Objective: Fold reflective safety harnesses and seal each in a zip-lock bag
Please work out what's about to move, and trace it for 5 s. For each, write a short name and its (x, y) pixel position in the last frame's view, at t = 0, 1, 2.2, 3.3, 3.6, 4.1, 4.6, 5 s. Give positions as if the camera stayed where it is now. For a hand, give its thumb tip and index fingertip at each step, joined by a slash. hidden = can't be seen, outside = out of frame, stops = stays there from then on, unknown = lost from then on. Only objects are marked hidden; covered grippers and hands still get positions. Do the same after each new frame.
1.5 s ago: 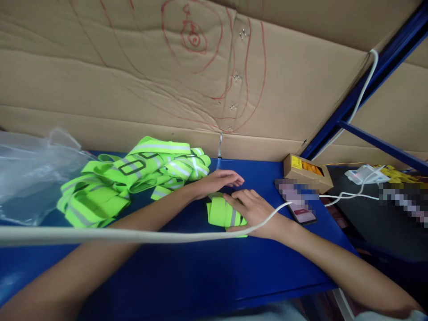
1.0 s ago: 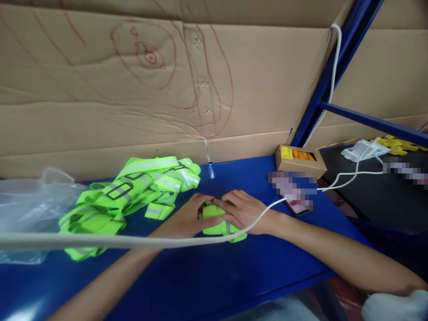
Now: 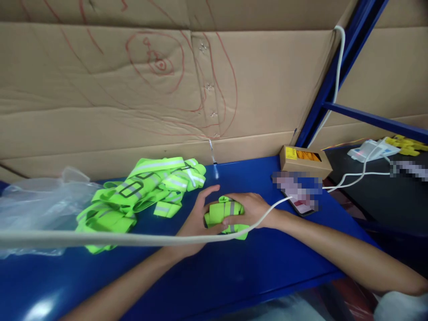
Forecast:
folded neon green reflective harness: (226, 217) (228, 224) (248, 206) (245, 214) (235, 221) (232, 224) (227, 227) (233, 217)
clear zip-lock bag: hidden (33, 215) (197, 205) (200, 209) (200, 212) (200, 211) (204, 217) (202, 218)
left hand: (229, 224)/(217, 188) (75, 189)/(54, 203) (203, 214)/(204, 217) (217, 227)/(223, 215) (228, 231)/(226, 199) (227, 229)/(227, 202) (242, 239)/(234, 210) (236, 227)/(229, 204)
right hand: (223, 223)/(222, 201) (224, 224)/(217, 210) (238, 197)/(237, 192) (233, 206)/(232, 200) (228, 215)/(230, 203) (237, 205)/(231, 203) (233, 196)/(230, 192) (236, 204)/(238, 195)

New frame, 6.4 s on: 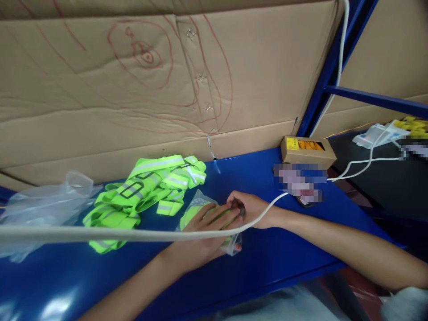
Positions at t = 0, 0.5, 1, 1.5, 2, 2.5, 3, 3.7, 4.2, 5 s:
folded neon green reflective harness: (211, 221) (221, 220) (223, 226) (221, 220) (222, 224) (221, 234) (219, 247) (220, 248) (220, 252) (226, 266)
clear zip-lock bag: (211, 221) (218, 221) (220, 231) (219, 224) (221, 229) (223, 235) (220, 238) (220, 242) (220, 245) (227, 257)
left hand: (237, 243)/(246, 220) (231, 256)/(226, 205) (232, 231)/(237, 213) (222, 226)/(230, 216) (228, 230)/(232, 214) (231, 235)/(238, 220) (219, 211)/(225, 206) (209, 213)/(211, 218) (212, 214)/(213, 212) (224, 223)/(227, 218)
right hand: (230, 230)/(230, 209) (232, 220)/(233, 203) (227, 221)/(234, 209) (232, 222)/(227, 202) (232, 220)/(234, 206) (221, 229)/(229, 211) (234, 219)/(239, 206) (239, 199)/(241, 203) (236, 203)/(246, 205) (234, 220)/(240, 217)

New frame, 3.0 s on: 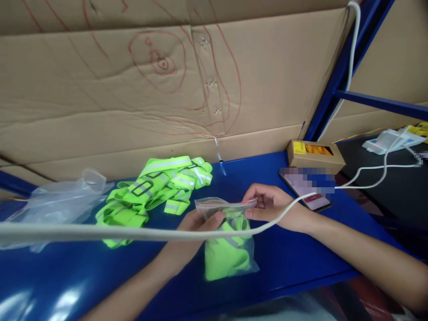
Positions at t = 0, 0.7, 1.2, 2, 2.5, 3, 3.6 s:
folded neon green reflective harness: (226, 248) (226, 249) (226, 253) (232, 267) (237, 274) (240, 282) (246, 285)
clear zip-lock bag: (227, 239) (226, 243) (226, 246) (233, 259) (237, 268) (240, 275) (245, 278)
left hand: (226, 212)/(232, 208) (216, 214)/(218, 219) (219, 215)/(219, 213) (230, 224)/(233, 220) (238, 229)/(231, 218) (245, 233)/(230, 210) (251, 240)/(231, 205)
right hand: (242, 220)/(245, 208) (246, 201)/(248, 205) (243, 205)/(252, 208) (241, 222)/(247, 219) (237, 225)/(245, 225) (237, 233)/(238, 230) (234, 235)/(237, 232)

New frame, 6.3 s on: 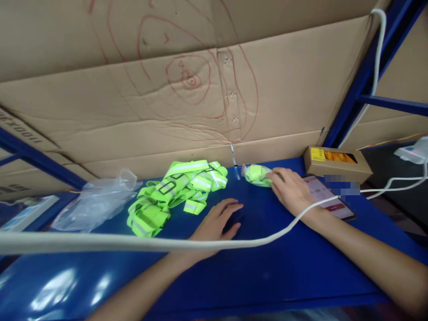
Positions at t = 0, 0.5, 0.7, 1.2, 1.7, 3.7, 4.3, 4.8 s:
folded neon green reflective harness: (259, 176) (265, 182) (272, 177) (281, 170) (276, 168) stops
clear zip-lock bag: (257, 175) (262, 182) (269, 177) (279, 170) (275, 168) stops
neon green reflective harness with black buckle: (181, 179) (181, 179) (181, 179) (181, 179) (181, 179) (204, 220) (216, 230) (225, 220)
left hand: (237, 224)/(243, 207) (232, 220)/(240, 210) (212, 199)/(217, 192) (136, 174)/(137, 172) (177, 176)/(172, 173) (179, 175)/(165, 164) (230, 296)/(250, 225) (231, 227)/(228, 223)
right hand: (274, 182)/(267, 177) (261, 198)/(246, 188) (265, 191)/(253, 184) (283, 179)/(269, 174) (273, 185)/(275, 174) (245, 278)/(231, 257) (255, 243)/(248, 246) (249, 234)/(251, 222)

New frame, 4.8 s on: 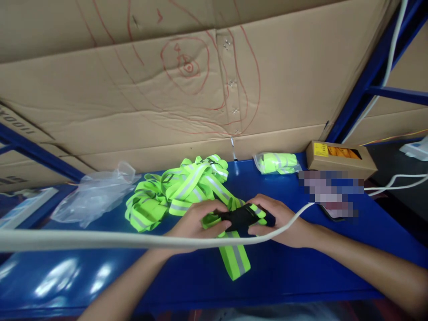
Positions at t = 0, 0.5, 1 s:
left hand: (229, 222)/(227, 218) (231, 228)/(229, 222) (236, 222)/(235, 209)
right hand: (248, 229)/(250, 217) (250, 226)/(256, 214) (250, 212)/(261, 216)

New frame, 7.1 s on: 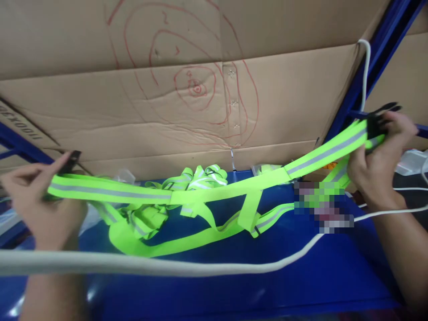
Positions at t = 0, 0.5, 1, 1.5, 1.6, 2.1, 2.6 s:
neon green reflective harness with black buckle: (217, 203) (250, 249) (247, 245) (244, 252) (243, 253) (247, 240) (233, 170)
left hand: (93, 176)/(83, 166) (204, 196)/(206, 194) (230, 214)/(228, 214) (239, 222)/(237, 227) (240, 223)/(238, 228) (204, 203)/(213, 185) (230, 113)/(221, 116)
right hand: (352, 145)/(381, 113) (308, 180)/(300, 164) (270, 214)/(263, 195) (261, 222)/(248, 200) (260, 222)/(246, 203) (265, 212)/(260, 189) (274, 151)/(257, 142)

